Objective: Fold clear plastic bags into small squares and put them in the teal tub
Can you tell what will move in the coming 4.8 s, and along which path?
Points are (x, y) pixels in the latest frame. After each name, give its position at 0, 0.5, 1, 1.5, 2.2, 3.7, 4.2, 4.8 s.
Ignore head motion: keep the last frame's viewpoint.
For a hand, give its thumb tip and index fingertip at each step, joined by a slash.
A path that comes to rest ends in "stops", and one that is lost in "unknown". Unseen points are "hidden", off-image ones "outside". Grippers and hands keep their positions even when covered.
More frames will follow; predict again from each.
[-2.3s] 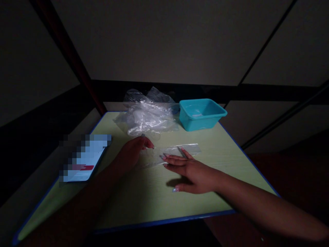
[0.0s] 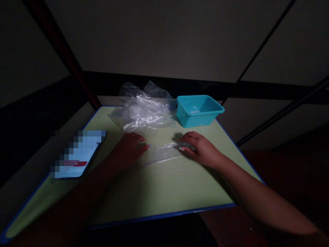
left hand: (148, 147)/(145, 144) (150, 151)/(146, 143) (148, 152)/(145, 144) (143, 146)/(141, 143) (155, 168)/(151, 159) (150, 162)/(146, 163) (143, 149)/(136, 148) (140, 153)/(137, 154)
right hand: (180, 149)/(177, 143) (181, 147)/(181, 144) (182, 146)/(181, 144) (178, 148)/(178, 141) (171, 190)/(157, 166) (174, 164)/(172, 162) (172, 177)/(160, 154) unknown

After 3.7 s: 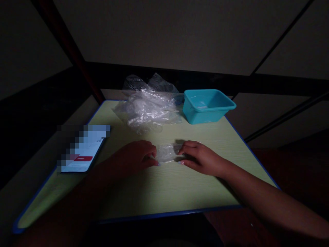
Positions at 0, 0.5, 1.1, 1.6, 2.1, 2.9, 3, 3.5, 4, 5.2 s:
left hand: (156, 159)/(152, 160) (148, 145)/(141, 144) (146, 150)/(143, 150) (146, 154)/(140, 150) (152, 146)/(149, 142) (147, 157)/(152, 156) (147, 157)/(151, 156) (144, 156)/(144, 158) (144, 159)/(144, 161) (185, 177)/(181, 147)
right hand: (180, 162)/(178, 159) (178, 175)/(167, 151) unknown

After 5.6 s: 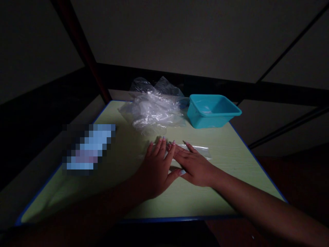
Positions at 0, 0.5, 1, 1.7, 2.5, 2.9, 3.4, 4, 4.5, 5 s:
left hand: (182, 170)/(174, 145) (181, 172)/(167, 152) (177, 172)/(160, 150) (191, 177)/(180, 145) (181, 167)/(170, 144) (168, 163)/(161, 143) (162, 153)/(152, 135) (186, 153)/(180, 135) (176, 158)/(173, 138) (126, 126)/(156, 116)

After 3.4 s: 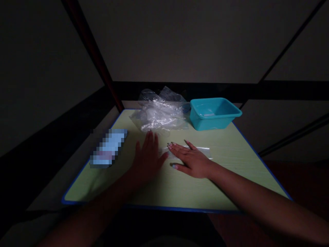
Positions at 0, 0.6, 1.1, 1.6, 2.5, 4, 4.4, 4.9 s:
left hand: (165, 152)/(157, 137) (187, 153)/(182, 137) (178, 157)/(175, 140) (134, 130)/(158, 121) (141, 140)/(164, 120) (168, 155)/(166, 137) (171, 156)/(168, 134) (180, 168)/(179, 147)

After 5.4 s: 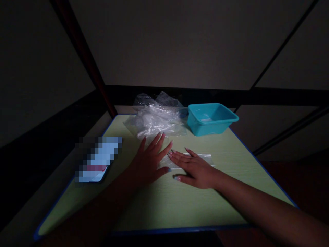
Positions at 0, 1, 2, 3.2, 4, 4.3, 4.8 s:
flat folded clear plastic bag: (177, 162) (179, 160) (180, 160) (178, 159) (181, 157) stops
left hand: (173, 170)/(172, 144) (171, 173)/(173, 155) (174, 187)/(180, 166) (179, 190)/(181, 164) (180, 189)/(182, 165) stops
right hand: (176, 180)/(168, 158) (199, 148)/(200, 147) (201, 159)/(205, 158) (199, 149)/(207, 151) (197, 155)/(185, 144) (184, 159)/(182, 150) (196, 143)/(189, 143)

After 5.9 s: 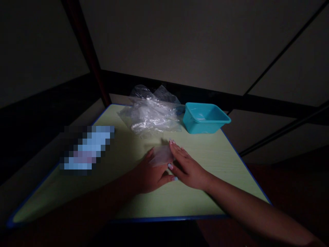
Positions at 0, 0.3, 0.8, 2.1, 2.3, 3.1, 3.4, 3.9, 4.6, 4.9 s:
flat folded clear plastic bag: (162, 156) (162, 157) (163, 154) (158, 157) (157, 158) (157, 158) (156, 158) (166, 157) (165, 159) (161, 159)
left hand: (176, 178)/(177, 161) (174, 179)/(176, 158) (170, 159)/(168, 157) (152, 156)/(155, 150) (152, 156)/(154, 151) (183, 188)/(182, 154) (185, 188)/(180, 156) (173, 170)/(168, 147) (175, 176)/(165, 149) (187, 185)/(180, 153)
right hand: (171, 166)/(169, 142) (173, 162)/(171, 140) (180, 163)/(168, 142) (167, 169)/(163, 150) (170, 178)/(162, 155) (172, 187)/(162, 166) (174, 188)/(161, 165) (174, 171)/(168, 148) (170, 176)/(166, 154) (171, 177)/(165, 157)

